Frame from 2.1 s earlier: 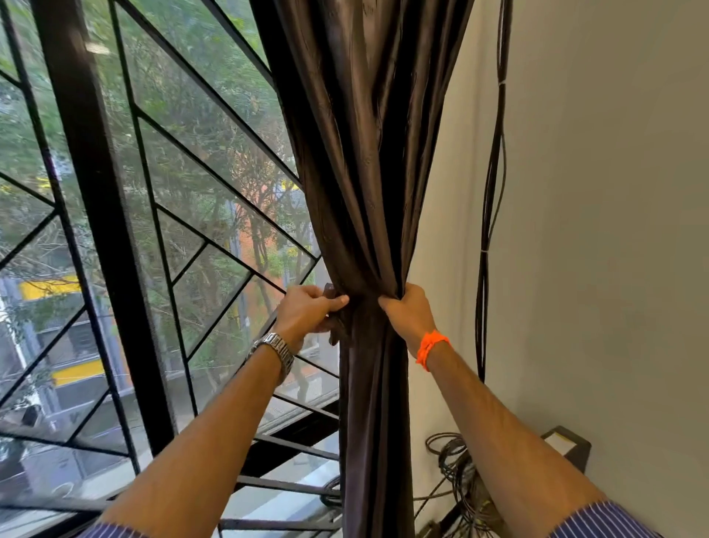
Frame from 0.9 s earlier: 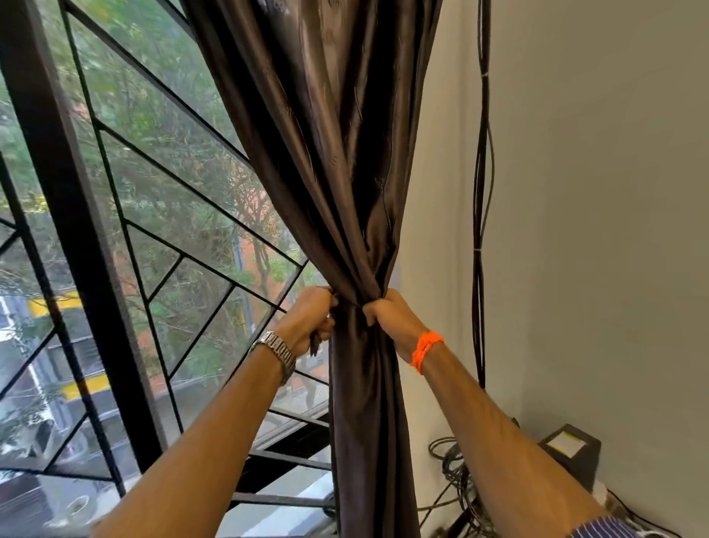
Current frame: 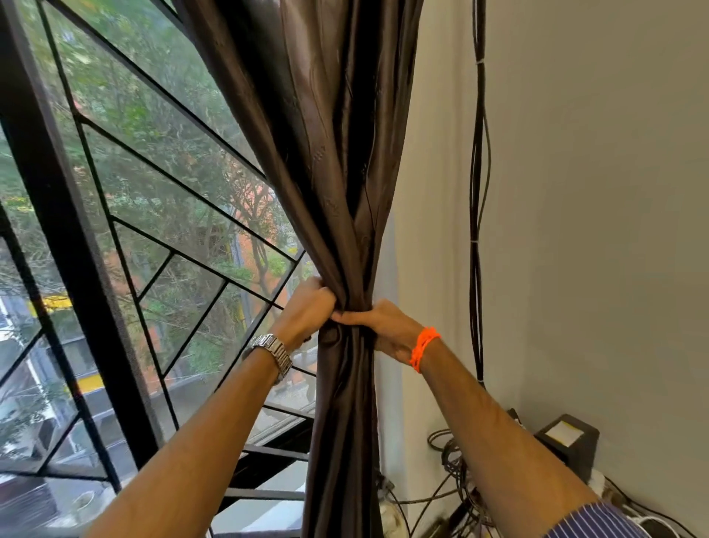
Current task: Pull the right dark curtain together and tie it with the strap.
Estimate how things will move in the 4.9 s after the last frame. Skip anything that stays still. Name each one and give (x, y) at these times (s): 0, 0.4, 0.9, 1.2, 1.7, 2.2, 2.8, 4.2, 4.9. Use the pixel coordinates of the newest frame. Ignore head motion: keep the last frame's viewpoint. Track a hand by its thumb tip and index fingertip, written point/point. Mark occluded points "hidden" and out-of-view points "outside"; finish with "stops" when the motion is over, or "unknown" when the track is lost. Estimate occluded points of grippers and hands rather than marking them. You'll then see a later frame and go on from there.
dark brown satin curtain: (341, 238) (347, 236) (338, 225) (338, 217) (321, 211) (304, 210) (298, 219) (316, 211) (321, 218)
dark brown curtain strap: (348, 312) (348, 307) (340, 299) (340, 278) (321, 265) (334, 276) (322, 285) (323, 278) (334, 287)
left hand: (332, 296)/(353, 295) (337, 302)/(335, 311) (328, 286)/(310, 291) (329, 299)/(331, 293) (330, 307)/(338, 302) (318, 285)/(329, 286) (318, 287)/(304, 285) (320, 290)/(319, 275) (325, 282)/(316, 298)
right hand: (332, 319)/(328, 312) (334, 305)/(368, 313) (356, 301)/(358, 301) (339, 281)/(342, 277) (333, 268)/(331, 281) (332, 263)/(316, 274) (316, 301)/(316, 281) (336, 275)/(328, 274) (331, 310)/(330, 270)

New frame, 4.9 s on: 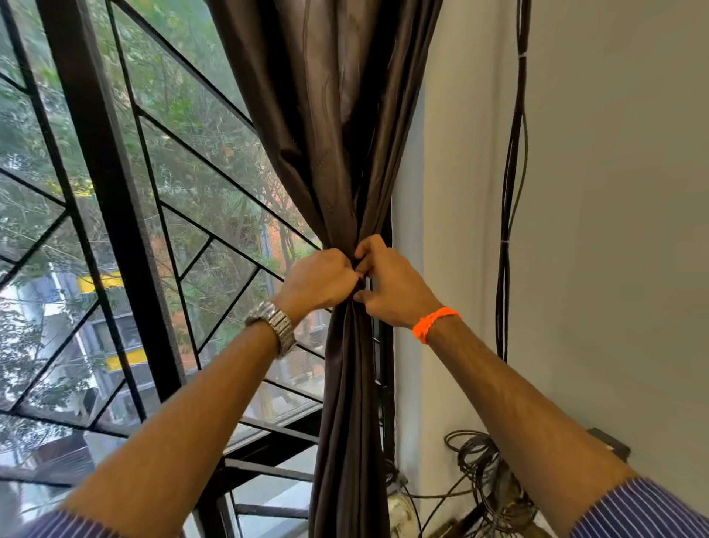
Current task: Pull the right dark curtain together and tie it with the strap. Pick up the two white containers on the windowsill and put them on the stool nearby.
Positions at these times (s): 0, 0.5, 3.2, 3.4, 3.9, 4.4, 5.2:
dark brown satin curtain: (350, 211) (352, 212) outside stops
left hand: (352, 272)/(342, 287) (354, 268)/(360, 280) unknown
right hand: (356, 300)/(357, 260) (356, 281)/(364, 271) unknown

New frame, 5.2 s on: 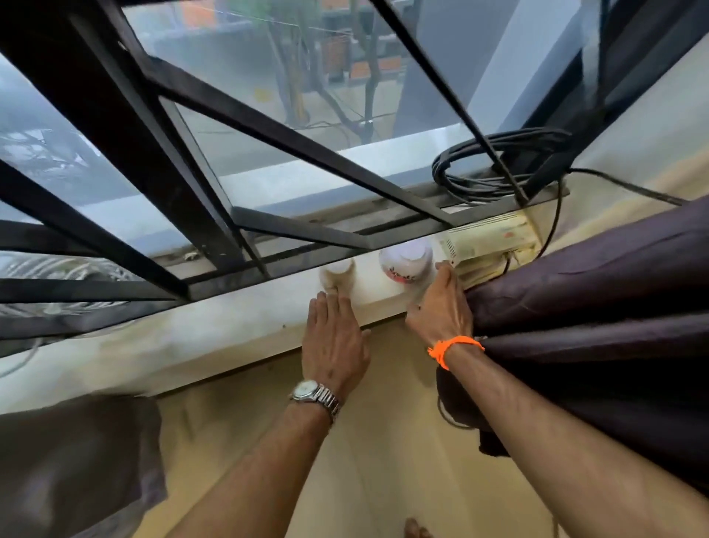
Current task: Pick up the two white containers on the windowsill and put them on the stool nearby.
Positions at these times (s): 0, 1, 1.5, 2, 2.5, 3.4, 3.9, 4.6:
small white cup: (337, 276) (334, 268) (332, 271) (348, 282) (349, 308) (361, 298) (350, 353) hidden
left hand: (366, 329)/(341, 292) (360, 261)/(329, 276) (358, 258)/(327, 274) (363, 272)/(342, 291) (339, 295)/(345, 294) (325, 303)/(346, 288) (312, 384)/(335, 322) unknown
right hand: (414, 303)/(442, 266) (369, 276)/(393, 252) (392, 284)/(385, 259) (377, 270)/(381, 268) (349, 292)/(358, 291) (337, 319)/(367, 270) (307, 383)/(361, 316) unknown

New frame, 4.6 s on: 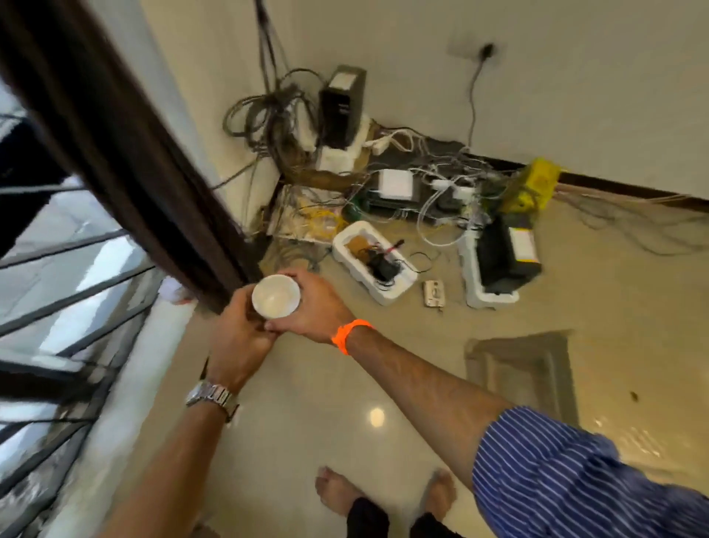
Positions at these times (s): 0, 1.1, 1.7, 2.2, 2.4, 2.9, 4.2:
small white cup: (276, 297) outside outside (707, 438) (699, 438) (690, 436) hidden
left hand: (285, 327)/(266, 289) outside outside (682, 440)/(693, 423) (670, 436)/(684, 424) (663, 433)/(679, 413) (466, 321)/(463, 298)
right hand: (261, 327)/(279, 276) outside outside (693, 436)/outside (687, 438)/outside (675, 431)/outside (476, 311)/(481, 302)

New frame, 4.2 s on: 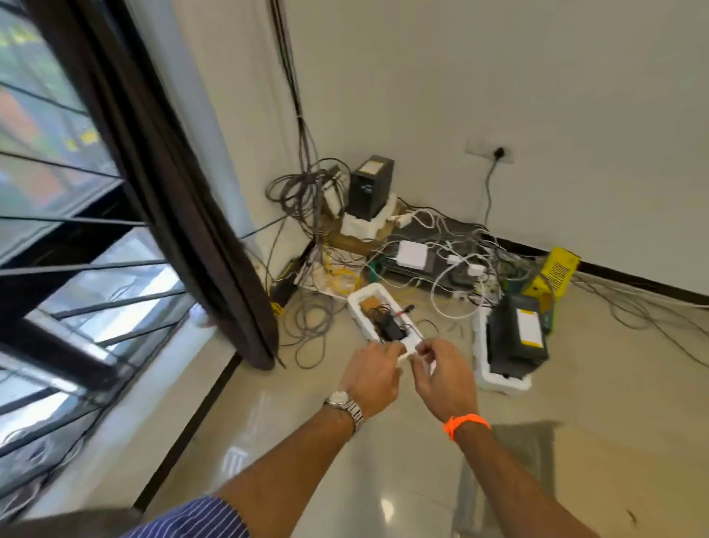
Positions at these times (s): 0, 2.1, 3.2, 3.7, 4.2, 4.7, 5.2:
white plastic bowl: (201, 316) (189, 301) (169, 337) (146, 340) (271, 314) (514, 371) (671, 469)
left hand: (402, 367)/(404, 348) (202, 317)/(207, 309) (170, 344)/(176, 350) (149, 346)/(153, 358) (268, 316)/(267, 324) (469, 357)/(463, 360) (610, 443)/(603, 451)
right hand: (413, 360)/(418, 353) (197, 313)/(210, 296) (194, 332)/(200, 329) (190, 340)/(186, 345) (303, 331)/(301, 338) (519, 388)/(509, 384) (657, 494)/(637, 491)

